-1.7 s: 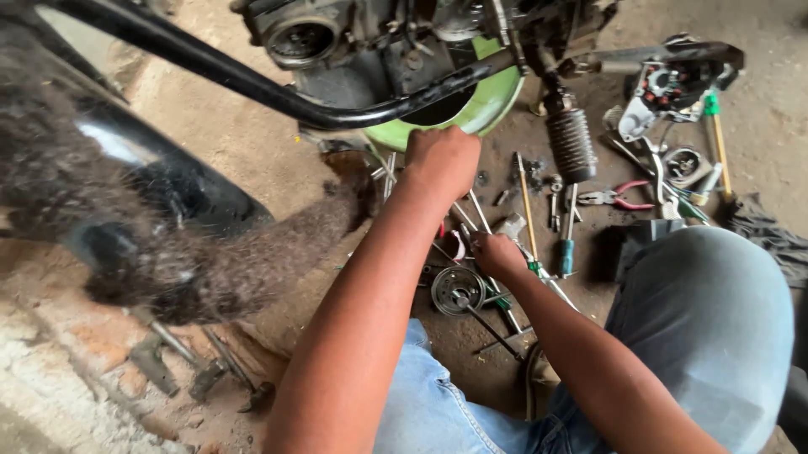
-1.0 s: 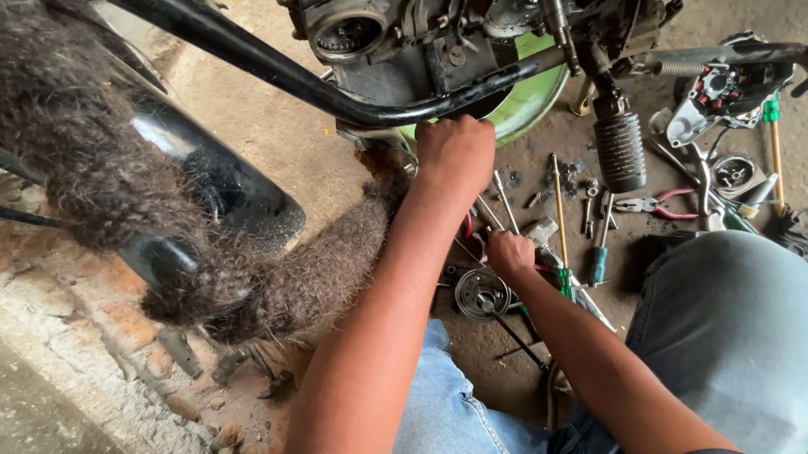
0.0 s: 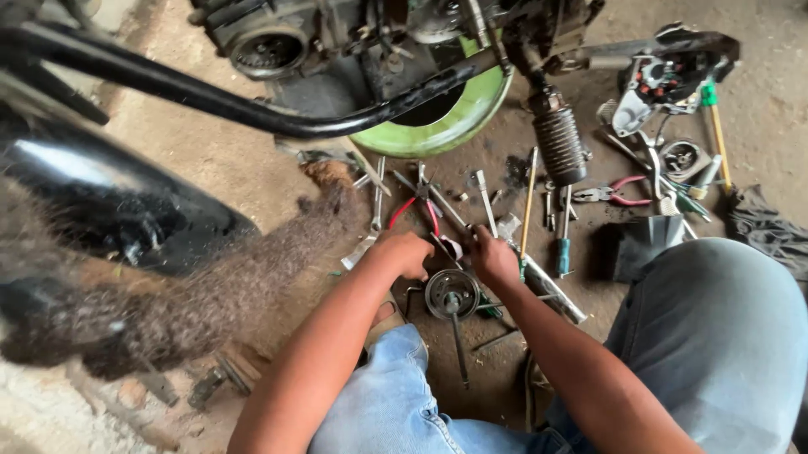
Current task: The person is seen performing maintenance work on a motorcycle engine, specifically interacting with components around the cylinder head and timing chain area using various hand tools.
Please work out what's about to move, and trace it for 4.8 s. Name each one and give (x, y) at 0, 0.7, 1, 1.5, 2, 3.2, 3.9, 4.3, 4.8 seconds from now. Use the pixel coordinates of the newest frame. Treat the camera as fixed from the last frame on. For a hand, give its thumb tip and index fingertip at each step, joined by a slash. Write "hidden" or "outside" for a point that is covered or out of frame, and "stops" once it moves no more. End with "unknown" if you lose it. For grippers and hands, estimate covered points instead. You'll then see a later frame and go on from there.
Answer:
large steel T-handle socket wrench: hidden (506, 302) (521, 317) (563, 257) (543, 259) (527, 254) (597, 225) (652, 225) (638, 232)
left hand: (426, 278)/(436, 252) (428, 250)/(427, 237) (431, 242)/(430, 230) (431, 223)/(429, 209) (379, 265)/(382, 260) (352, 271)/(349, 258) (382, 288)/(386, 269) (447, 269)/(438, 253) (254, 245)/(194, 283)
right hand: (469, 239)/(475, 233) (473, 237)/(475, 243) (472, 247)/(483, 268) (514, 249)/(512, 251) (494, 258)/(488, 248) (480, 253)/(481, 242) (543, 204)/(538, 199) (526, 178)/(559, 150) (511, 181)/(545, 159)

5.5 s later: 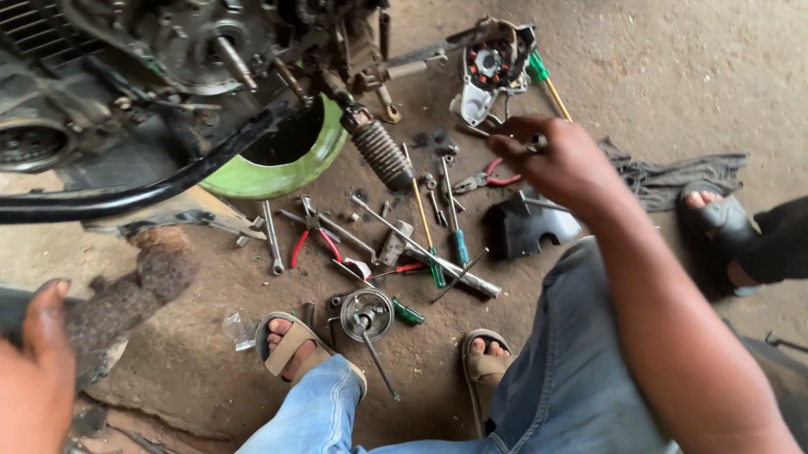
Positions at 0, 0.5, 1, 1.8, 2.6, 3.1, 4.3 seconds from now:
large steel T-handle socket wrench: (555, 183) (623, 206) (615, 195) (561, 218) (508, 202) (494, 203) (469, 201)
right hand: (496, 146)/(496, 134) (569, 162)/(566, 154) (564, 157)/(560, 148) (473, 232)/(461, 224) (438, 193)/(443, 187) (424, 202)/(425, 193) (422, 190)/(407, 181)

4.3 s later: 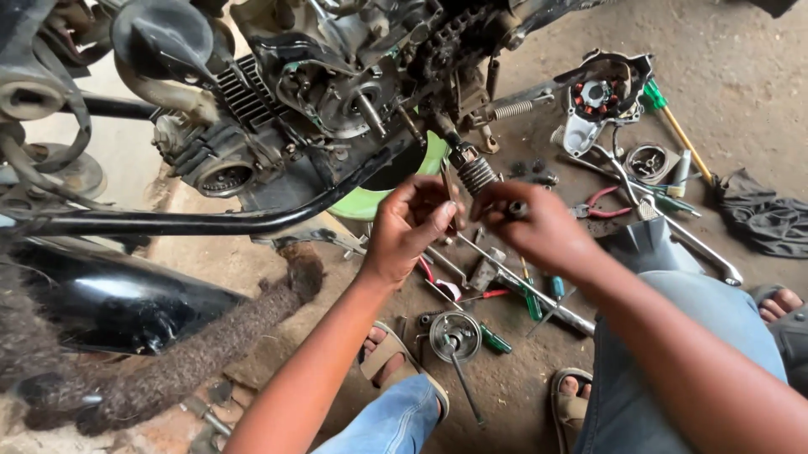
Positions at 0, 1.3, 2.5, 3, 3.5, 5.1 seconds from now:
large steel T-handle socket wrench: (537, 227) (528, 261) (471, 287) (411, 251) (463, 219) (428, 195)
short dark screwdriver bit: (448, 185) (497, 195) (443, 158) (316, 116) (359, 93) (333, 84)
left hand: (454, 211)/(455, 201) (493, 216)/(504, 190) (434, 153)/(463, 152) (299, 111)/(318, 115) (376, 110)/(391, 89) (582, 405)/(604, 308)
right hand: (492, 215)/(480, 206) (471, 225)/(459, 208) (469, 252)/(449, 187) (497, 360)/(469, 311) (511, 298)/(509, 284) unknown

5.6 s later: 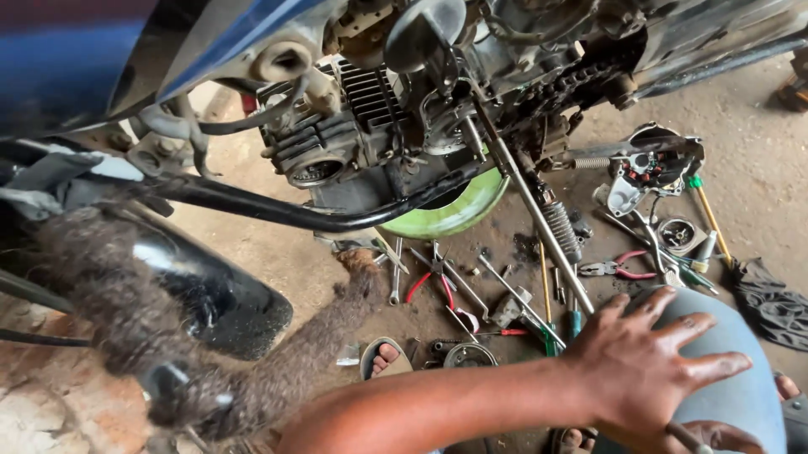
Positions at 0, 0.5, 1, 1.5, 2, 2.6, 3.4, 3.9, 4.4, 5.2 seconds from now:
large steel T-handle socket wrench: (543, 227) (535, 282) (523, 270) (521, 265) (517, 263) (503, 243) (512, 239) (513, 235) (509, 233) (503, 241)
short dark screwdriver bit: (477, 103) (447, 153) (456, 146) (458, 143) (452, 144) (449, 134) (456, 141) (459, 141) (454, 137) (454, 136)
left hand: outside/(752, 361) (554, 325)/(527, 267) (541, 267)/(525, 257) (543, 259)/(520, 249) (532, 271)/(529, 243) (611, 429)/(656, 359) (610, 393)/(613, 298) (609, 387)/(612, 298) (605, 385)/(604, 300) (570, 428)/(629, 381)
right hand: (595, 434)/(602, 423) (585, 365)/(590, 373) (554, 347)/(559, 349) (544, 342)/(550, 337) (546, 336)/(555, 325) (625, 353)/(604, 298) (555, 340)/(548, 341) (561, 342)/(554, 337) (559, 338)/(554, 340) (534, 340)/(551, 304)

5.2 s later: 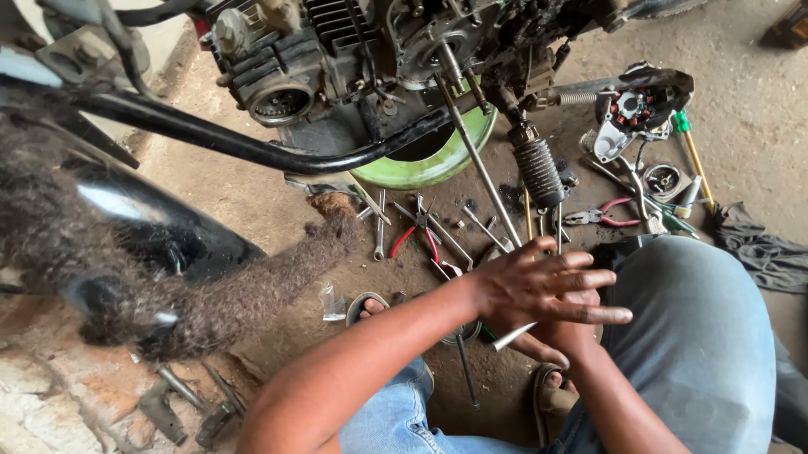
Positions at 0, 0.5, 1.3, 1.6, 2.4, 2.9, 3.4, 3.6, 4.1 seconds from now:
large steel T-handle socket wrench: (492, 195) (493, 194) (495, 208) (498, 218) (522, 195) stops
short dark screwdriver bit: (441, 84) (439, 82) (434, 98) (439, 111) (450, 46) (452, 43) (451, 43) (450, 41) (452, 35)
left hand: (561, 376)/(621, 323) (588, 360)/(630, 292) (593, 344)/(611, 276) (569, 375)/(606, 279) (593, 371)/(620, 274) (585, 369)/(604, 275) (591, 367)/(603, 278) stops
right hand: (524, 298)/(541, 262) (544, 290)/(564, 233) (628, 338)/(626, 260) (542, 317)/(548, 311) (552, 303)/(567, 301) (550, 302)/(562, 299) (552, 309)/(568, 304) (556, 304)/(569, 299) (558, 302)/(569, 297)

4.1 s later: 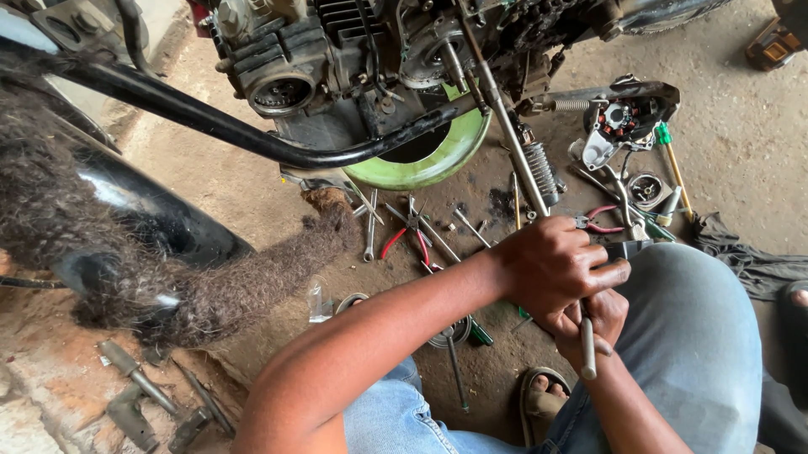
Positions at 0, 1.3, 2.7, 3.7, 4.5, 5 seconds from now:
large steel T-handle socket wrench: (530, 187) (544, 179) (558, 164) (544, 176) (534, 207) (539, 204)
left hand: (600, 352)/(609, 268) (622, 370)/(681, 308) (673, 393)/(732, 279) (677, 390)/(741, 295) (565, 204)/(549, 203) (553, 142)/(525, 135)
right hand: (557, 295)/(567, 290) (604, 288)/(622, 273) (617, 305)/(638, 258) (612, 309)/(621, 267) (553, 298)/(584, 302) (559, 286)/(575, 266)

